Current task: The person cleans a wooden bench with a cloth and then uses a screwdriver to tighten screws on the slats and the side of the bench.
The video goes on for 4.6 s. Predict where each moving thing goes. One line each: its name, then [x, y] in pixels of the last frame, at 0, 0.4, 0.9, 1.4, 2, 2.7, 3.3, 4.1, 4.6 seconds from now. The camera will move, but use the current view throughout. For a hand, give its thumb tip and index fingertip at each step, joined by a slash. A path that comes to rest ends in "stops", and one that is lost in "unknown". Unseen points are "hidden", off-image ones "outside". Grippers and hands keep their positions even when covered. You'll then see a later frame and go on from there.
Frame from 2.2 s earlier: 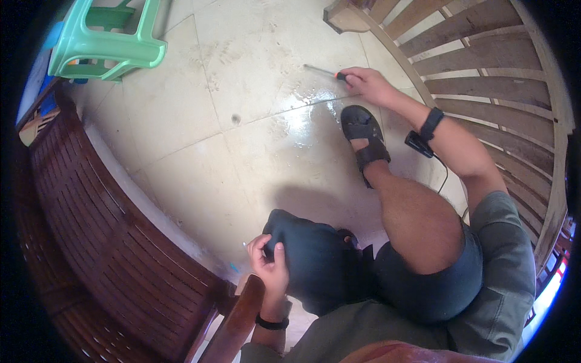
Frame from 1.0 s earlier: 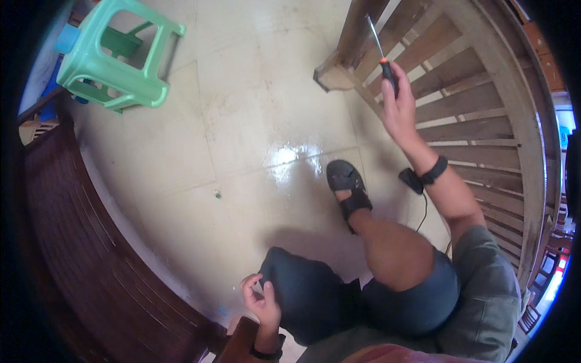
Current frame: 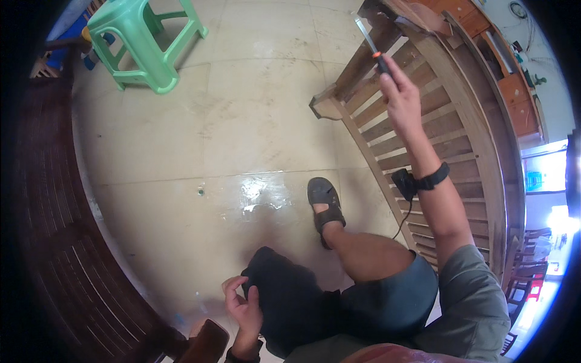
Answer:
black and orange screwdriver: [378, 55] [393, 55] [402, 91] [297, 163] [344, 193] [256, 191] [270, 196] [318, 188] [413, 219]
pale green cloth: hidden hidden [501, 315] [501, 315] [501, 315] [504, 263] [497, 213] [507, 269] [465, 324]
left hand: [255, 288]/[246, 282] [256, 290]/[248, 284] [251, 289]/[244, 282] [260, 232]/[266, 220] [345, 195]/[351, 194] [261, 200]/[266, 195] [270, 203]/[279, 198] [319, 191]/[321, 193] [412, 225]/[408, 224]
right hand: [389, 73]/[388, 57] [400, 80]/[397, 63] [404, 115]/[398, 101] [324, 196]/[308, 167] [474, 263]/[477, 242] [492, 270]/[501, 262] [468, 225]/[472, 217] [486, 263]/[496, 256] [455, 332]/[468, 326]

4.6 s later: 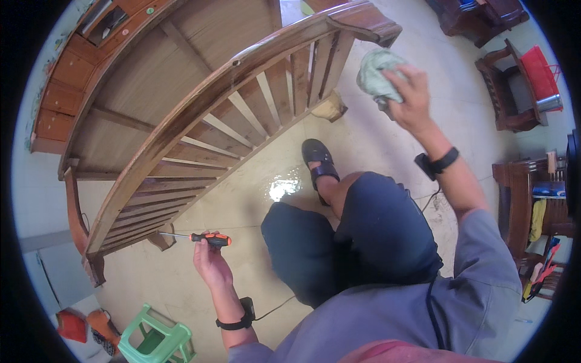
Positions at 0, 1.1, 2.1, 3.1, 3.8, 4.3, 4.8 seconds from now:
black and orange screwdriver: [197, 238] [227, 216] [275, 281] [265, 303] [203, 306] [226, 305] [220, 308]
pale green cloth: [381, 76] [406, 47] [317, 59] [349, 91] [358, 84] [295, 95] [332, 69]
left hand: [201, 242]/[206, 234] [236, 220]/[242, 213] [291, 284]/[285, 274] [279, 309]/[271, 292] [203, 311]/[196, 302] [235, 308]/[226, 297] [231, 311]/[222, 301]
right hand: [397, 91]/[389, 68] [410, 9]/[401, 6] [319, 78]/[312, 70] [355, 83]/[358, 67] [360, 81]/[361, 70] [302, 73]/[300, 65] [341, 73]/[332, 59]

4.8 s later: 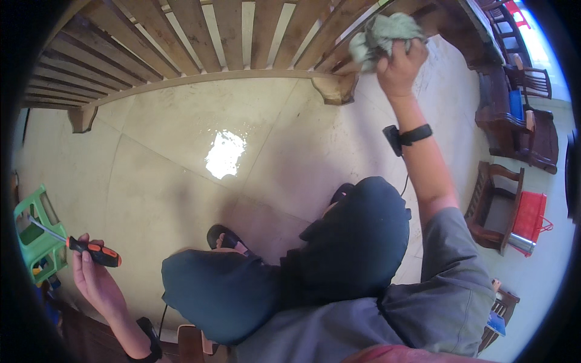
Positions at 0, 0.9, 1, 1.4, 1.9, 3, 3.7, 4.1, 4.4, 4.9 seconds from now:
black and orange screwdriver: [74, 243] [64, 237] [66, 238] [67, 223] [60, 241] [74, 238] [95, 227] [96, 227] [98, 237] [99, 232]
pale green cloth: [384, 39] [348, 84] [355, 92] [388, 63] [319, 89] [325, 79] [292, 32] outside [260, 85] [205, 18]
left hand: [83, 254]/[81, 234] [79, 254]/[80, 232] [79, 254]/[80, 233] [77, 240]/[81, 217] [73, 260]/[74, 237] [85, 255]/[89, 236] [109, 240]/[112, 228] [110, 240]/[114, 230] [110, 246]/[114, 237] [111, 242]/[116, 229]
right hand: [384, 55]/[389, 34] [346, 100]/[342, 86] [359, 105]/[356, 91] [379, 65]/[394, 55] [315, 84]/[325, 81] [321, 78]/[325, 71] [318, 27]/[308, 11] [263, 15]/outside [272, 89]/[263, 81] [226, 35]/[203, 16]

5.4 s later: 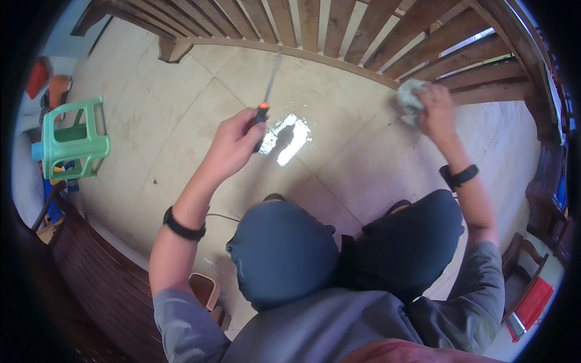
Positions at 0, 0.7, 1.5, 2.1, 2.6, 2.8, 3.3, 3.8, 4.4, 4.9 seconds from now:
black and orange screwdriver: [264, 105] [346, 63] [389, 75] [391, 72] [402, 73] [394, 61] [383, 48] [382, 55] stops
pale green cloth: [412, 100] [419, 106] [438, 106] stops
left hand: [263, 125]/[266, 125] [345, 83]/[345, 84] [360, 46]/[350, 35] [367, 45]/[366, 44] [369, 46]/[368, 46] [358, 50]/[356, 49] [335, 51]/[331, 56] [357, 33]/[334, 30] [365, 40]/[334, 28] [363, 40]/[330, 26]
right hand: [429, 111]/[420, 93] [418, 124]/[413, 109] [399, 88]/[392, 78] [395, 85]/[394, 75] [410, 83]/[411, 71] [407, 75]/[405, 58] [393, 62]/[389, 49] [391, 64]/[390, 55] [393, 62]/[394, 53] [391, 67]/[391, 56]

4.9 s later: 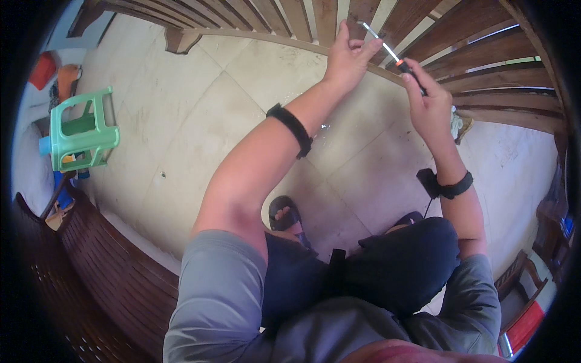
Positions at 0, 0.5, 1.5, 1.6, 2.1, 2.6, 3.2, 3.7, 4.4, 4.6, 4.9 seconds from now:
black and orange screwdriver: [399, 63] [385, 50] [405, 59] [407, 58] [396, 56] [401, 63] [394, 76] [386, 70] [382, 70] [383, 70] [375, 63]
left hand: [378, 44]/[342, 26] [362, 26]/[352, 24] [385, 44]/[342, 30] [384, 46]/[341, 32] [379, 45]/[339, 32] [383, 44]/[341, 33] [384, 55]/[342, 31] [371, 49]/[348, 30] [372, 46]/[348, 32] [372, 45]/[344, 30] [365, 40]/[337, 28]
right hand: [407, 78]/[408, 64] [396, 62]/[396, 48] [416, 66]/[414, 55] [418, 68]/[417, 59] [407, 65]/[407, 57] [412, 73]/[412, 63] [400, 89]/[395, 83] [392, 78]/[392, 80] [388, 79]/[388, 79] [388, 79]/[388, 81] [382, 72]/[383, 73]

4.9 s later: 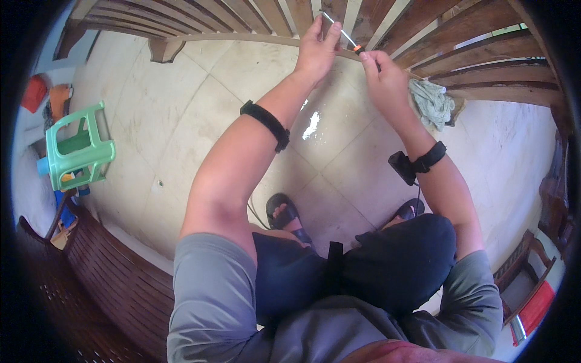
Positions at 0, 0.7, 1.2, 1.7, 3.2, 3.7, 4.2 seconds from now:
black and orange screwdriver: [358, 49] [370, 50] [376, 49] [379, 48] [380, 44] [372, 36] [389, 44]
left hand: [345, 27]/[318, 19] [356, 29]/[326, 19] [355, 27]/[327, 17] [357, 24]/[332, 15] [356, 20]/[333, 11] [349, 15]/[332, 9] [363, 19]/[328, 13]
right hand: [365, 58]/[367, 59] [379, 57]/[381, 57] [385, 56]/[387, 59] [387, 54]/[390, 59] [387, 55]/[391, 52] [382, 43]/[383, 39] [397, 55]/[400, 51]

